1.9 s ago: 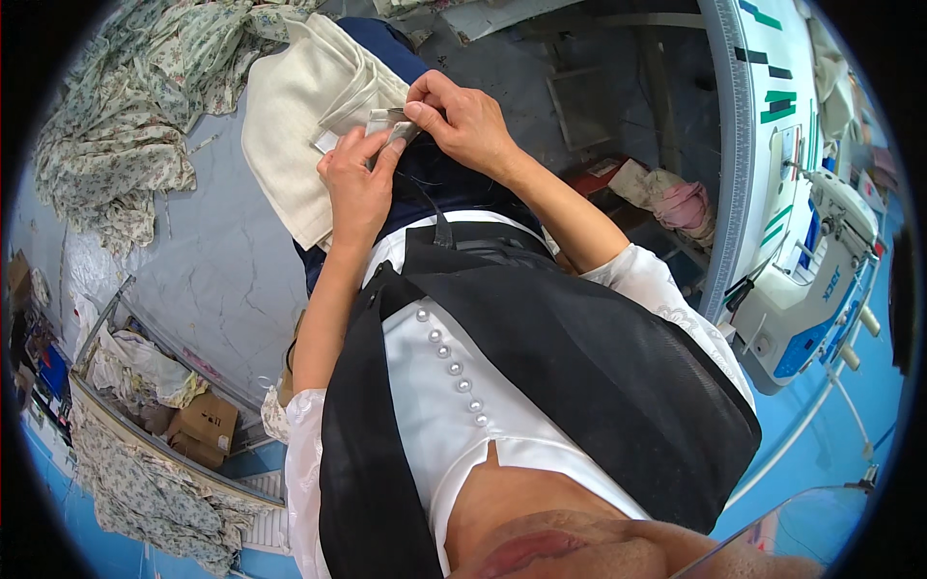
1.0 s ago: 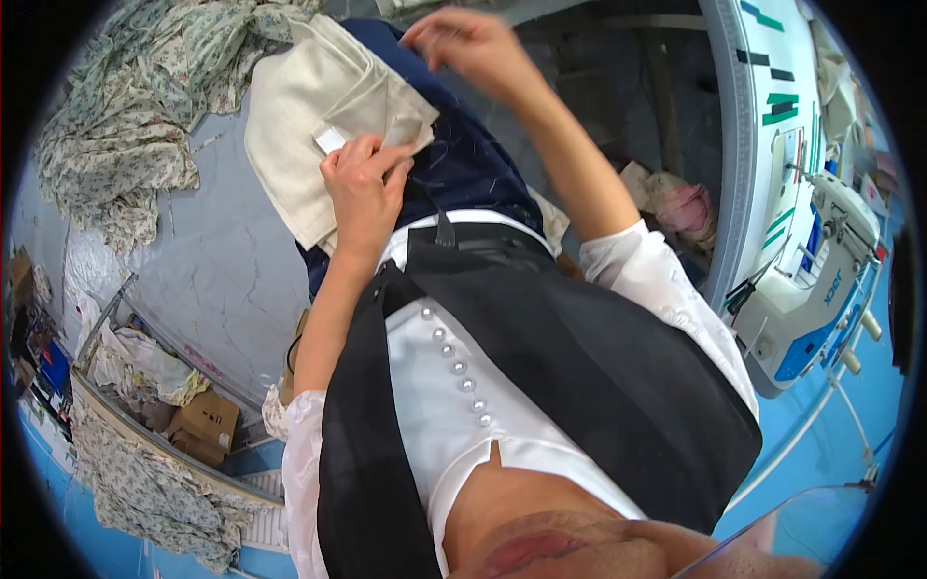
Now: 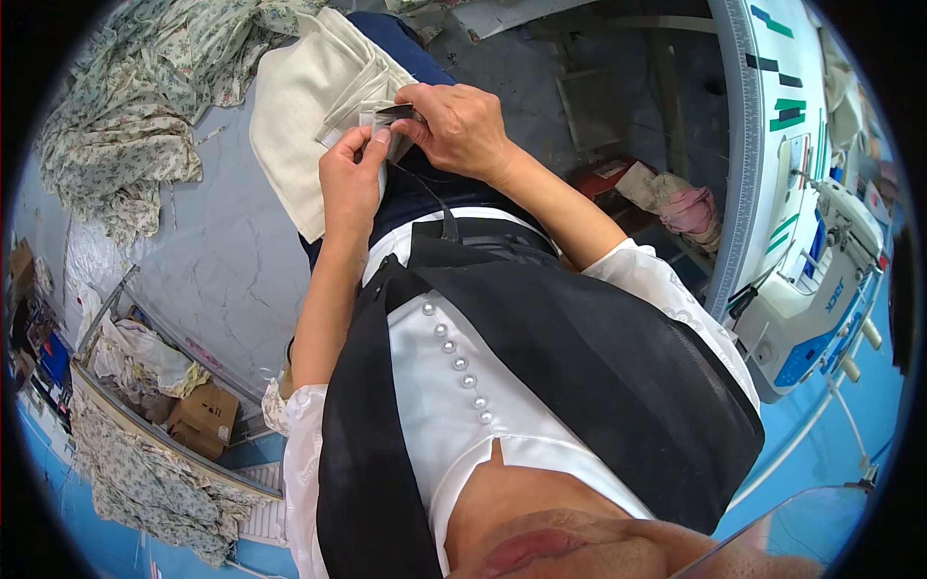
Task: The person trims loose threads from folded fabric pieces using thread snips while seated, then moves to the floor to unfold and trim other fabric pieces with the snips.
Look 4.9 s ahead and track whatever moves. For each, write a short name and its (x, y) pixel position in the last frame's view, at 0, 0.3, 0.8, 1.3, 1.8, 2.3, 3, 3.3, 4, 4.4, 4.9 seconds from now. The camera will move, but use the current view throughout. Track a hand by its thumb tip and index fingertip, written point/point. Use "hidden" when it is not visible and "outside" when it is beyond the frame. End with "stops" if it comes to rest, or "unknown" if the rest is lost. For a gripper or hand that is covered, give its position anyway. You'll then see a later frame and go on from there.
black thread snips: (397, 111) (426, 100) (472, 86) (465, 81) (458, 75) (429, 95) (455, 103) (452, 107) (455, 102) (447, 103) (435, 104)
left hand: (386, 134)/(395, 136) (385, 136)/(392, 140) (334, 141)/(321, 108) (420, 159)/(398, 129) (414, 115)/(408, 114) (411, 114)/(404, 118) (414, 126)/(414, 123) (416, 130)/(416, 118) (427, 135)/(425, 139) (422, 138)/(423, 141) (401, 127)/(395, 119)
right hand: (398, 129)/(409, 107) (408, 105)/(417, 93) (442, 99)/(445, 91) (502, 79)/(506, 63) (434, 92)/(434, 82) (428, 106)/(442, 91) (447, 113)/(462, 98) (455, 118)/(469, 104) (452, 111)/(465, 98) (457, 109)/(466, 98) (421, 114)/(424, 95)

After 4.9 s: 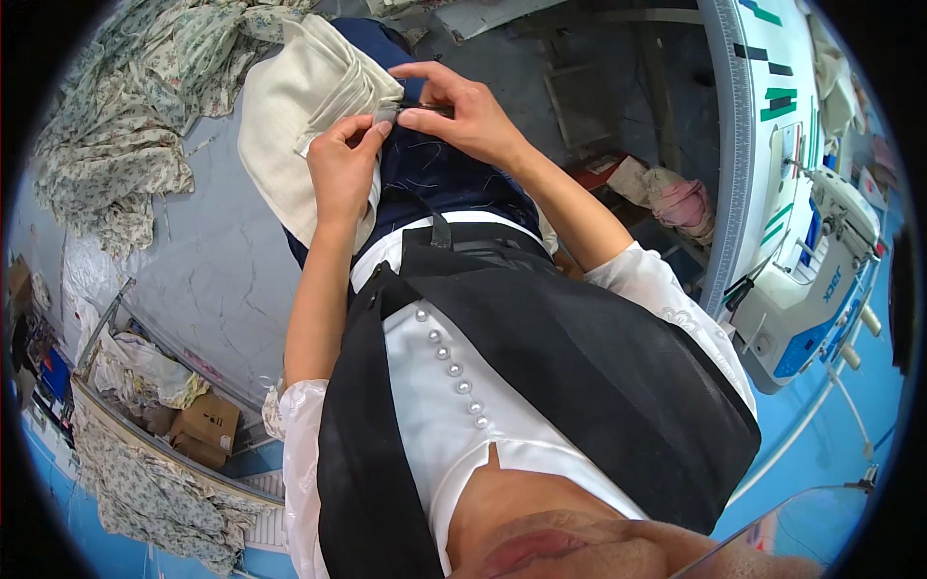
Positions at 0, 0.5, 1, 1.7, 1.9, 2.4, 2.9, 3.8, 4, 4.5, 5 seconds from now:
stack of folded cream fabric: (307, 119) (315, 129) (284, 112) (342, 46) (320, 25) hidden hidden (877, 201) hidden hidden hidden
black thread snips: (420, 106) (425, 93) (347, 107) (491, 9) (473, 19) hidden hidden hidden hidden hidden hidden
left hand: (387, 130)/(381, 123) (301, 144)/(294, 128) (339, 142)/(300, 132) (420, 145)/(377, 108) (371, 140)/(362, 122) unknown
right hand: (406, 117)/(409, 97) (416, 106)/(410, 102) (354, 113)/(335, 119) (476, 14)/(464, 15) (458, 26)/(446, 28) outside (684, 185)/(666, 189) (516, 281)/(497, 276) (504, 264)/(487, 269) (540, 68)/(537, 83) outside

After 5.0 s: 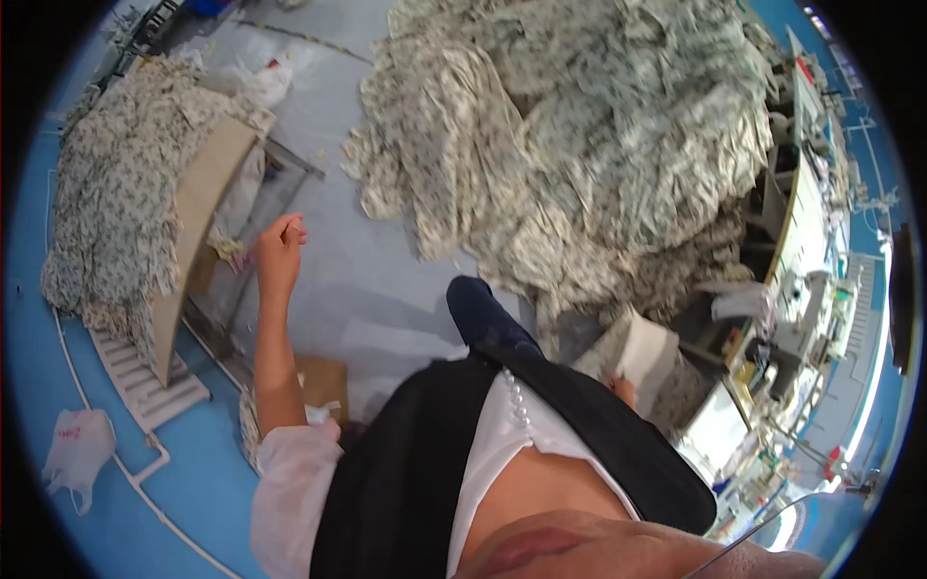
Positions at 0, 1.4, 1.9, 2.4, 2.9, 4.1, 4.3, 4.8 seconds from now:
crumpled cream fabric piece: hidden (296, 0) (296, 0) (294, 20) (263, 16) (301, 58) (309, 64) outside
small cream fabric piece: hidden (296, 8) (296, 8) outside outside outside outside outside
left hand: (298, 225)/(303, 219) (273, 5)/(275, 7) (283, 15)/(285, 18) (275, 27)/(276, 29) outside outside outside outside
right hand: (604, 383)/(605, 376) outside outside outside outside (298, 41)/(298, 43) (324, 59)/(323, 62) outside

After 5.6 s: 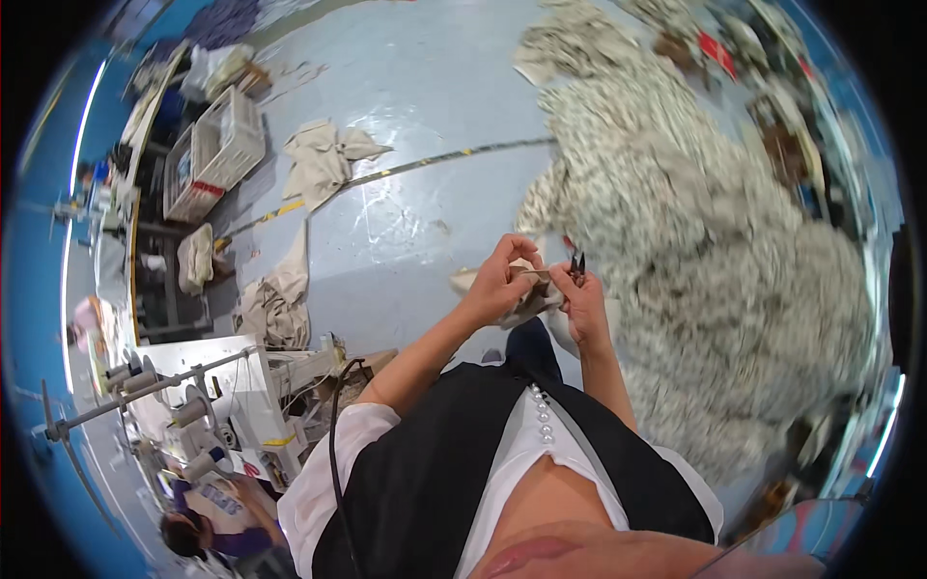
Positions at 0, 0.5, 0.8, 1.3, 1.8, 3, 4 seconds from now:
black thread snips: (578, 266) (369, 6) (305, 3) hidden hidden hidden (297, 201)
crumpled cream fabric piece: (514, 292) (342, 36) (279, 9) (208, 40) (136, 92) hidden hidden
cream fabric panel with flap: hidden hidden hidden hidden hidden (213, 86) (313, 178)
heap of cream fabric pieces: (322, 159) (322, 159) (322, 159) (322, 159) (322, 159) (322, 159) (353, 157)
left hand: (530, 287)/(535, 251) (322, 41)/(326, 42) (271, 8)/(284, 14) (220, 43)/(220, 48) (168, 103)/(167, 111) outside (383, 162)/(382, 170)
right hand: (554, 271)/(551, 269) (356, 18)/(351, 12) (298, 11)/(294, 14) (218, 30)/(219, 38) (138, 98)/(139, 104) (223, 115)/(227, 113) (305, 196)/(303, 199)

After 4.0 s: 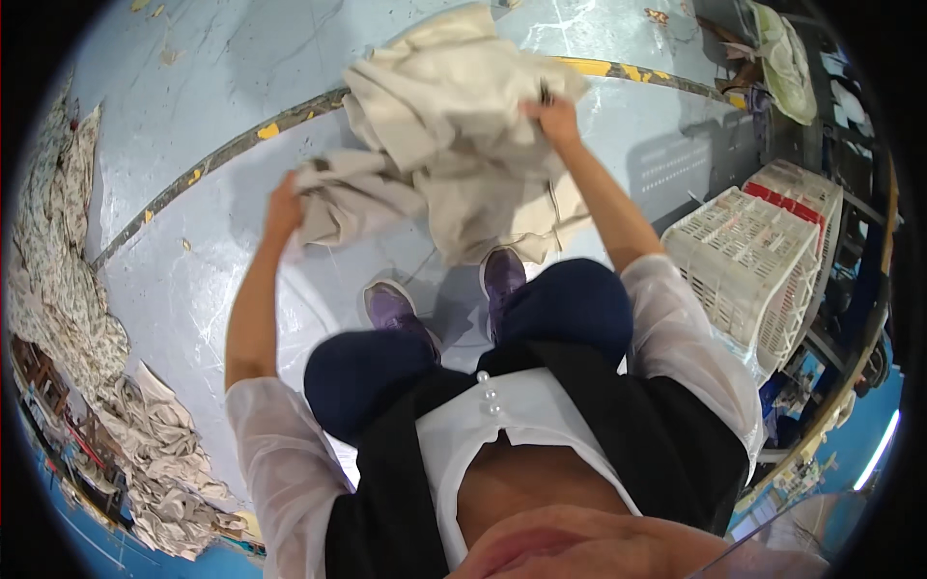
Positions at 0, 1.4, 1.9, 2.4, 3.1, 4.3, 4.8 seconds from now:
black thread snips: (545, 96) (426, 123) (374, 197) hidden hidden (365, 189) (502, 115)
cream fabric panel with flap: (500, 210) (500, 210) (500, 210) (500, 210) (500, 210) (445, 131) (449, 161)
cream fabric panel with flap: (442, 90) (259, 226) (256, 241) (234, 237) stops
heap of cream fabric pieces: (352, 195) (256, 306) stops
long cream fabric strip: hidden (452, 57) (410, 108) (426, 87) (599, 54) stops
left hand: (302, 192)/(307, 174) (338, 194)/(332, 173) (328, 205)/(329, 209) (400, 252)/(397, 242) (311, 233)/(300, 213) (455, 306)/(455, 300) (390, 134)/(398, 119)
right hand: (519, 105)/(528, 103) (419, 143)/(411, 127) (366, 190)/(372, 213) (432, 88)/(443, 74) (515, 87)/(518, 81) (380, 183)/(361, 183) (507, 108)/(491, 121)

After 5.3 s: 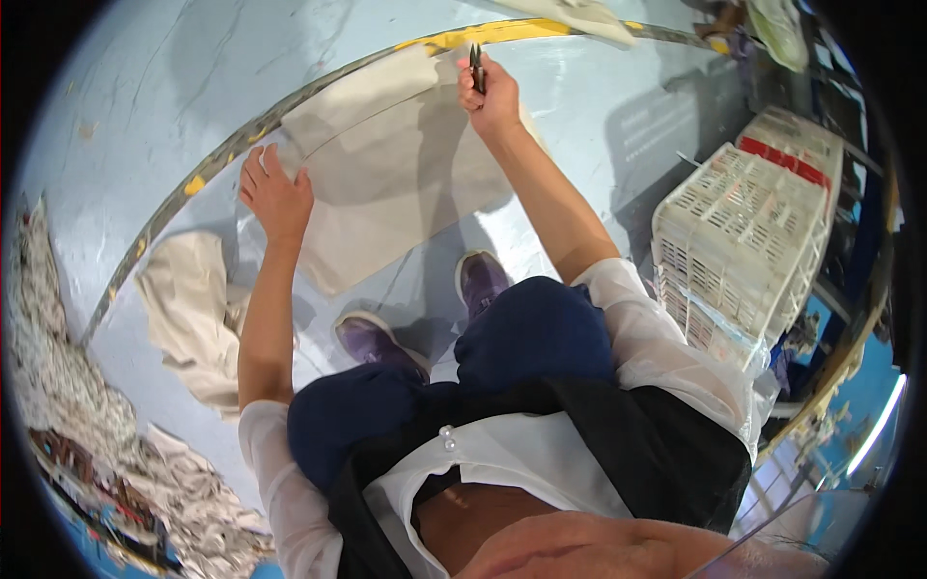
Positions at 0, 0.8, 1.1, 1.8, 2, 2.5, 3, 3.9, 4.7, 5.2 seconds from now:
black thread snips: (477, 68) (409, 36) (381, 25) (298, 161) (299, 164) (299, 154) (329, 138) (368, 121) (330, 128) (256, 203)
cream fabric panel with flap: (398, 166) (391, 167) (365, 178) (406, 87) stops
cream fabric panel with flap: (188, 297) (188, 297) (188, 297) (188, 297) (183, 312) (139, 306) (348, 198) (351, 200) (331, 209) (337, 210)
left hand: (296, 168)/(285, 148) (270, 193)/(269, 201) (276, 221)/(267, 229) (193, 283)/(163, 279) (216, 330)/(192, 317) (115, 433)/(105, 392) (251, 231)/(240, 225) (328, 136)/(314, 133) (242, 208)/(228, 208) (259, 224)/(250, 225)
right hand: (485, 57)/(464, 67) (342, 153)/(340, 146) (364, 34)/(362, 20) (296, 180)/(298, 180) (297, 182)/(298, 180) (257, 151)/(263, 165) (402, 84)/(398, 99) (367, 110)/(363, 133) (324, 93)/(318, 120) (249, 198)/(260, 214)

